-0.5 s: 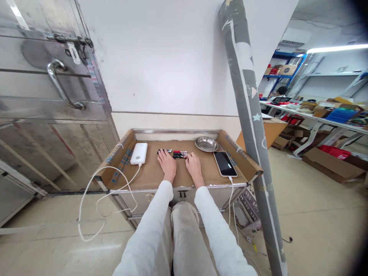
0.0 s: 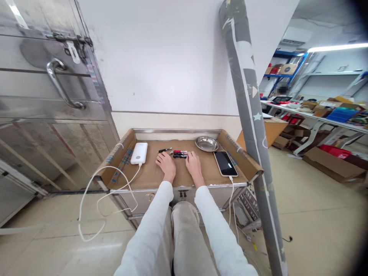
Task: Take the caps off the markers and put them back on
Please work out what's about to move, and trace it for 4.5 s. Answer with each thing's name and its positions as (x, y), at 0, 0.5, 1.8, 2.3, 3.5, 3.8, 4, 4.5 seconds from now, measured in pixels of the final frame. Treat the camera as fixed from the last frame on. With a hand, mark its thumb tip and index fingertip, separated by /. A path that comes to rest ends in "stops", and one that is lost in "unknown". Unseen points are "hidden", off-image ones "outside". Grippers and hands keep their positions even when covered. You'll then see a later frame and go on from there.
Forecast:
left hand: (165, 157)/(165, 156) (171, 155)/(169, 155) (179, 152)/(178, 148) (172, 151)/(173, 147) (170, 151)/(172, 148) stops
right hand: (188, 157)/(185, 155) (187, 158)/(183, 150) (186, 155)/(183, 147) (184, 156)/(181, 152) (183, 156)/(180, 154) stops

